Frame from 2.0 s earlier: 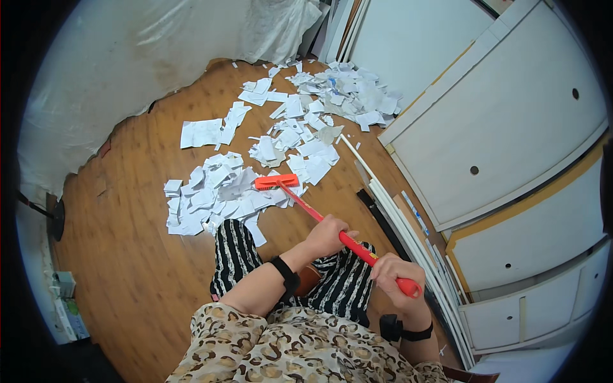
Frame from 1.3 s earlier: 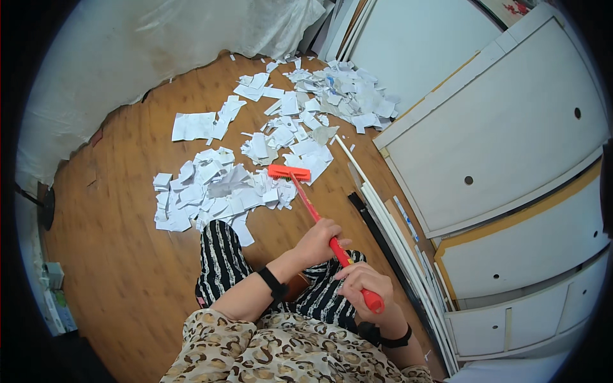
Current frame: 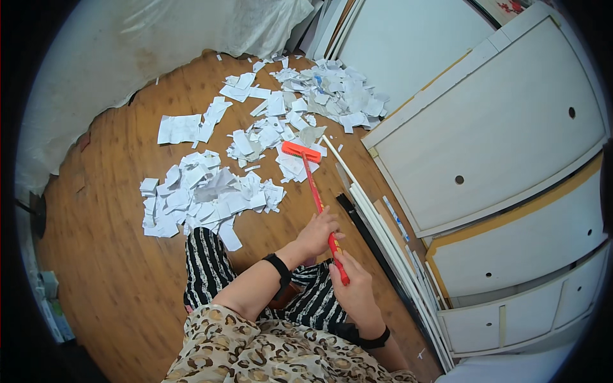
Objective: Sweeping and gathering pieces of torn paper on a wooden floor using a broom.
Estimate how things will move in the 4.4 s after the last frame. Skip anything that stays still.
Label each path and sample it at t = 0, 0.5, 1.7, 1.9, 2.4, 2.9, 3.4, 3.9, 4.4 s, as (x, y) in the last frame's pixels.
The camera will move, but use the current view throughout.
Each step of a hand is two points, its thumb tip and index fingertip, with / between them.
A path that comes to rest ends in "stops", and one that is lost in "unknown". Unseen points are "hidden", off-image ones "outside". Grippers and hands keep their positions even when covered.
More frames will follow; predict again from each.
red long-handled broom: (318, 203) (322, 184) (303, 218) (314, 231) (308, 247) (312, 267) (296, 273) (328, 256) (337, 216)
left hand: (339, 238)/(336, 230) (321, 236)/(328, 214) (335, 246)/(327, 245) (361, 256)/(349, 255) (350, 267)/(339, 269) (365, 288)/(348, 289) (345, 285)/(329, 288) (370, 275)/(355, 275) (352, 244)/(345, 239)
right hand: (332, 266)/(337, 254) (326, 234)/(335, 218) (346, 300)/(344, 295) (389, 311)/(393, 302) (371, 324)/(378, 333) (403, 357)/(406, 357) (369, 355)/(383, 358) (388, 342)/(397, 348) (359, 281)/(361, 290)

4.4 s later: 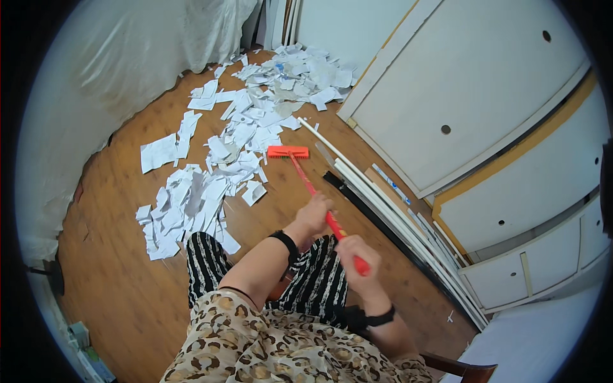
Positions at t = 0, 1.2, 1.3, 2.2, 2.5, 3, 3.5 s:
red long-handled broom: (311, 190) (329, 215) (328, 229) (329, 221) (346, 220) (356, 215) (333, 258)
left hand: (337, 215)/(329, 212) (359, 243)/(344, 242) (360, 255)/(343, 254) (342, 250)/(332, 246) (358, 254)/(343, 250) (366, 250)/(356, 245) (341, 254)/(323, 253)
right hand: (343, 249)/(347, 259) (371, 291)/(383, 299) (375, 304)/(388, 312) (357, 284)/(370, 288) (388, 290)/(403, 290) (410, 277)/(424, 277) (350, 323)/(369, 320)

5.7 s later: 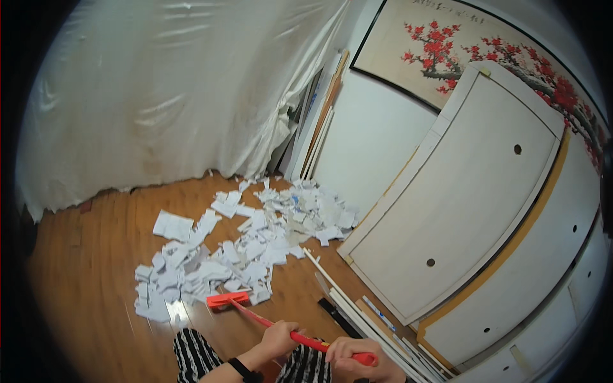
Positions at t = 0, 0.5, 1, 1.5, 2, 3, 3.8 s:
red long-handled broom: (264, 322) (245, 324) (257, 334) (250, 318) (275, 331) (248, 318) (252, 326)
left hand: (304, 333)/(294, 335) (284, 336)/(280, 337) (310, 341)/(301, 347) (294, 331)/(286, 333) (321, 343)/(312, 345) (289, 332)/(283, 331) (301, 336)/(289, 338)
right hand: (335, 364)/(346, 368) (308, 371)/(319, 373) (345, 374)/(359, 379) (312, 367)/(319, 370) (335, 370)/(346, 375) (302, 369)/(310, 372) (308, 382)/outside

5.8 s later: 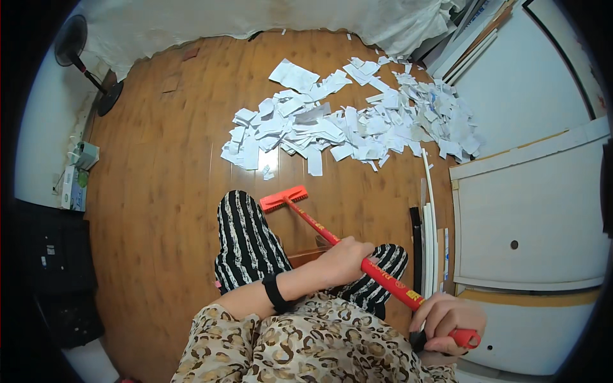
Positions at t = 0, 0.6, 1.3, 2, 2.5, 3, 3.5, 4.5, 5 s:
red long-handled broom: (329, 237) (351, 208) (371, 216) (376, 212) (385, 236) (390, 235) (395, 223) (394, 233) (371, 194)
left hand: (375, 262)/(363, 261) (397, 239)/(386, 238) (415, 250)/(400, 245) (405, 242)/(392, 239) (416, 267)/(402, 262) (416, 265)/(404, 262) (412, 251)/(399, 246) (426, 260)/(411, 256) (424, 222)/(409, 224)
right hand: (417, 353)/(434, 347) (431, 336)/(441, 334) (456, 313)/(457, 321) (403, 298)/(407, 305) (422, 321)/(431, 328) (432, 318)/(439, 326) (420, 303)/(424, 310) (453, 303)/(452, 314) (414, 351)/(429, 335)

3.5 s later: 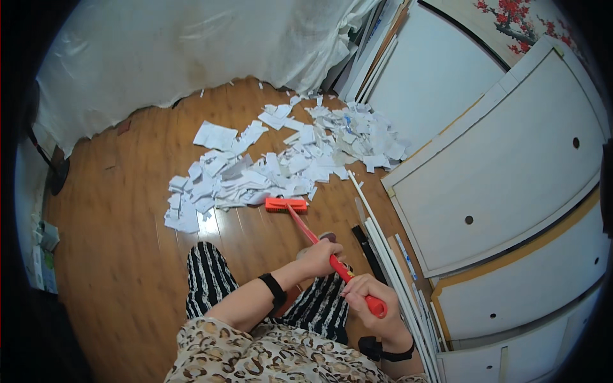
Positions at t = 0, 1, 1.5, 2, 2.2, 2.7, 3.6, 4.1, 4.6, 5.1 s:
red long-handled broom: (313, 238) (314, 246) (273, 217) (159, 236) (164, 237) (229, 213) (226, 223) (206, 242) (236, 232) (245, 237)
left hand: (347, 259)/(333, 259) (361, 262)/(346, 263) (335, 228)/(323, 235) (196, 226)/(195, 234) (203, 230)/(201, 237) (278, 215)/(272, 220) (275, 226)/(269, 229) (256, 235)/(252, 242) (287, 239)/(279, 243) (289, 244)/(279, 248)
right hand: (353, 296)/(359, 300) (375, 283)/(381, 294) (323, 324)/(348, 313) (202, 245)/(210, 258) (205, 244)/(214, 257) (287, 238)/(293, 256) (286, 241)/(294, 262) (275, 248)/(283, 263) (301, 285)/(314, 286) (312, 271)/(318, 277)

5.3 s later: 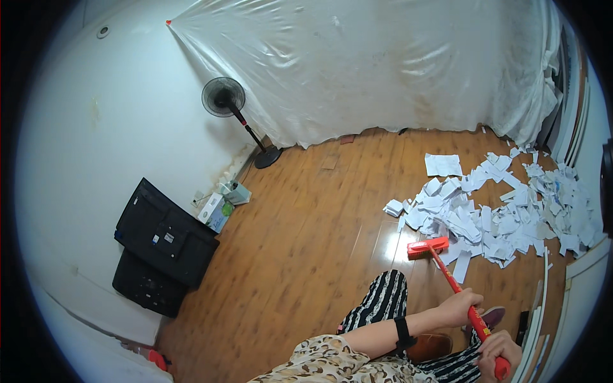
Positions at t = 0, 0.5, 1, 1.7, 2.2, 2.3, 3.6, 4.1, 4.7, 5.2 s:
red long-handled broom: (454, 285) (442, 294) (460, 293) (471, 292) (473, 290) (474, 290) (477, 317) (482, 305) (478, 308) (472, 328)
left hand: (479, 311)/(469, 311) (467, 316)/(462, 315) (483, 322)/(473, 323) (486, 320)/(474, 317) (484, 318)/(473, 313) (485, 319)/(475, 314) (491, 353)/(487, 349) (502, 335)/(494, 333) (496, 338)/(488, 336) (491, 362)/(482, 360)
right hand: (483, 355)/(488, 359) (486, 344)/(487, 352) (467, 382)/outside (486, 367)/(487, 374) (480, 352)/(476, 361) (480, 354)/(476, 362) outside (496, 374)/outside (487, 376)/outside outside

